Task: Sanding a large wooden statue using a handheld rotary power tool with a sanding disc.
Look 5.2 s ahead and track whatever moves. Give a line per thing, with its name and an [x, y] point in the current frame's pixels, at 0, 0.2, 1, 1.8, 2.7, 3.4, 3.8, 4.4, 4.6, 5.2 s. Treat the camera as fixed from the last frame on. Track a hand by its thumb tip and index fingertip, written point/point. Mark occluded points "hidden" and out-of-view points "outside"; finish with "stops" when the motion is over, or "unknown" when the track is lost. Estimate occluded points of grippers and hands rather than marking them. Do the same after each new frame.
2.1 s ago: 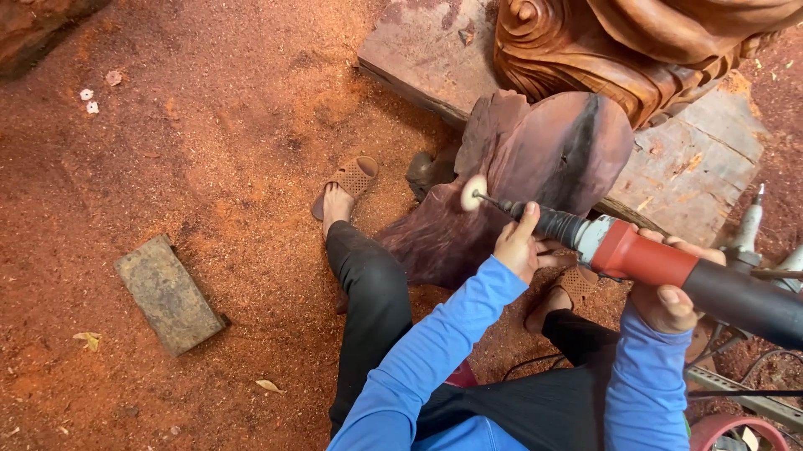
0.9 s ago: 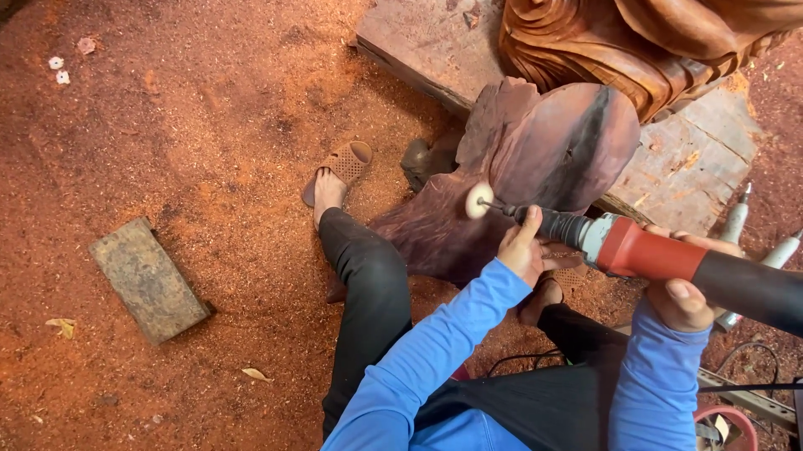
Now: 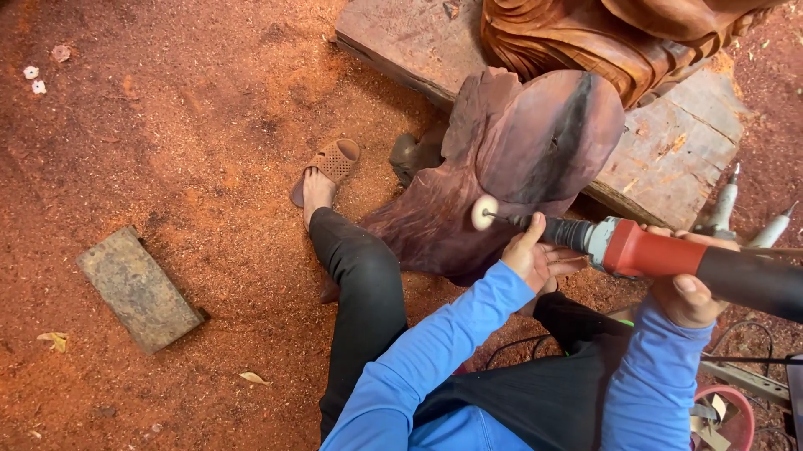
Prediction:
red and black rotary grinder with sanding disc: [651, 253] [646, 244] [598, 269] [536, 293] [499, 299] [486, 303] [492, 316] [545, 303] [547, 297] [564, 297]
left hand: [539, 212]/[568, 230] [533, 208]/[558, 221] [510, 202]/[523, 220] [485, 200]/[506, 211] [465, 206]/[482, 213] [456, 209]/[474, 216] [466, 216]/[484, 223] [477, 224]/[494, 223] [479, 218]/[495, 219] [489, 233]/[498, 236]
right hand: [678, 274]/[694, 236] [675, 267]/[686, 229] [587, 303]/[617, 240] [504, 326]/[543, 278] [471, 337]/[502, 290] [469, 325]/[481, 294] [477, 332]/[486, 304] [520, 339]/[555, 279] [531, 336]/[568, 276] [561, 318]/[552, 290]

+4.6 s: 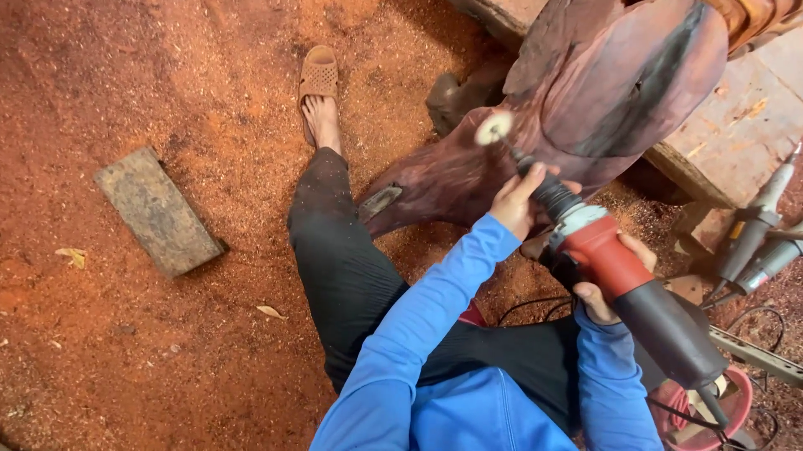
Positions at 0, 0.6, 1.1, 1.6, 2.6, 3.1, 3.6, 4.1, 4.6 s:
red and black rotary grinder with sanding disc: [605, 257] [624, 258] [604, 278] [587, 277] [526, 298] [515, 298] [503, 298] [512, 304] [515, 303]
left hand: [540, 166]/[556, 169] [548, 183]/[553, 189] [545, 210]/[521, 217] [530, 213]/[510, 214] [503, 209]/[518, 213] [474, 220]/[488, 223] [467, 223]/[463, 231] [464, 237]/[453, 246] [471, 239]/[452, 245]
right hand: [579, 296]/[631, 237] [618, 280]/[613, 249] [601, 286]/[603, 264] [582, 282]/[588, 264] [539, 332]/[551, 289] [538, 338]/[527, 293] [526, 331]/[513, 291] [534, 334]/[520, 298] [529, 331]/[516, 299]

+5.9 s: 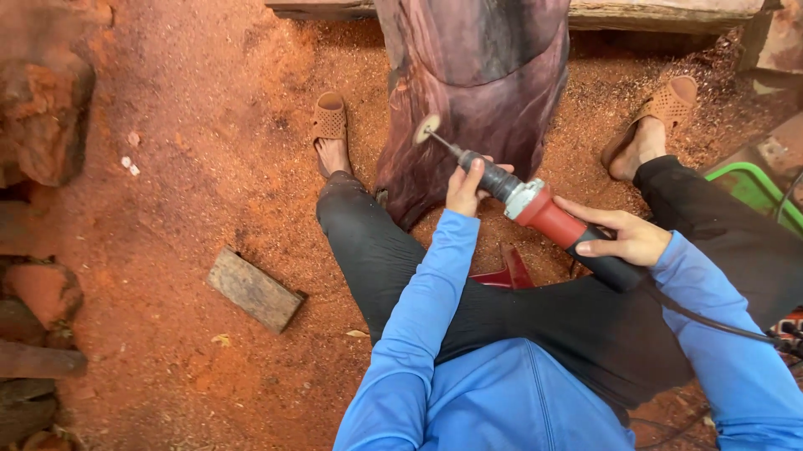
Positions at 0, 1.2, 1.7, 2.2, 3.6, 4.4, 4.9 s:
red and black rotary grinder with sanding disc: [552, 219] [508, 235] [494, 243] [492, 245] [500, 244] [482, 248] [477, 249]
left hand: [479, 160]/[490, 161] [451, 174]/[467, 172] [436, 181]/[455, 179] [437, 182]/[454, 182] [449, 180]/[464, 182] [426, 194]/[436, 199] [423, 194]/[431, 202]
right hand: [579, 250]/[560, 200] [534, 275]/[517, 220] [517, 280]/[502, 225] [519, 279]/[502, 225] [526, 280]/[510, 225] [496, 284]/[475, 234] [487, 286]/[467, 234]

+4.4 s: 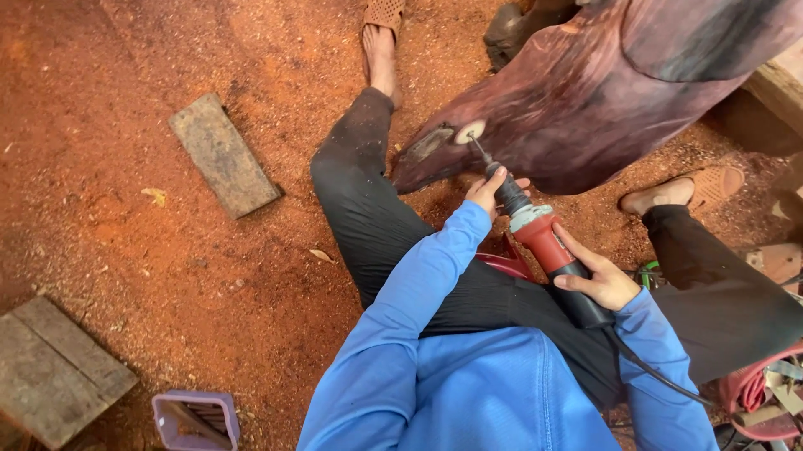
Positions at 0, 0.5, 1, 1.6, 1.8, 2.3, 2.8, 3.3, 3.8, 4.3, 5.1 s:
red and black rotary grinder with sanding disc: [546, 243] [540, 242] [533, 242] [523, 229] [527, 234] [542, 229] [554, 232] [582, 245] [558, 242] [550, 250] [543, 249]
left hand: [516, 164]/[510, 172] [515, 161]/[500, 172] [507, 161]/[504, 177] [493, 150]/[505, 156] [497, 154]/[505, 159] [520, 141]/[530, 148] [537, 139]/[544, 148] [567, 156]/[566, 166] [541, 162]/[531, 173] [515, 177]/[495, 186] [503, 179]/[483, 190]
right hand: [551, 284]/[552, 227] [543, 283]/[544, 224] [534, 283]/[536, 225] [521, 273]/[531, 214] [521, 276]/[534, 214] [533, 271]/[553, 209] [544, 274]/[567, 213] [575, 290]/[592, 226] [563, 290]/[569, 229] [554, 291]/[555, 231] [550, 292]/[550, 231]

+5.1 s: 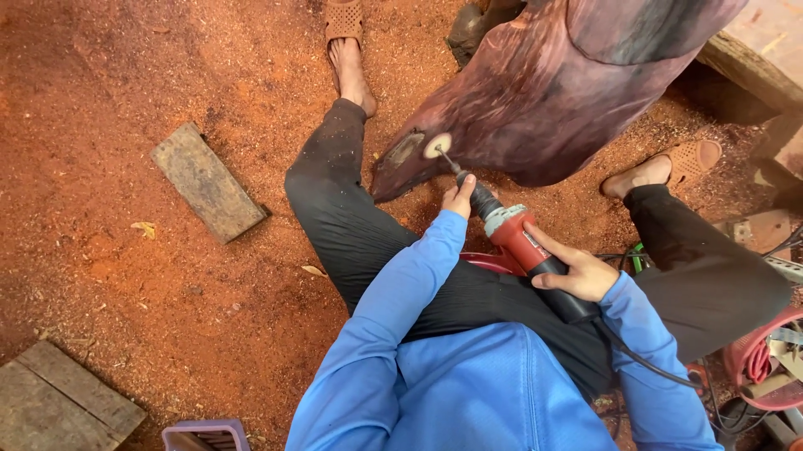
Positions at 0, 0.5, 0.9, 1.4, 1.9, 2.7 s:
red and black rotary grinder with sanding disc: [521, 241] [544, 239] [543, 240] [542, 244] [551, 250] [526, 243]
left hand: [476, 176]/[461, 188] [492, 179]/[474, 191] [485, 183]/[472, 195] [487, 185]/[472, 194] [496, 190]/[478, 200] [471, 193]/[462, 204]
right hand: [527, 283]/[522, 223] [558, 283]/[547, 226] [565, 280]/[547, 222] [563, 284]/[548, 228] [565, 289]/[553, 234] [548, 277]/[529, 226]

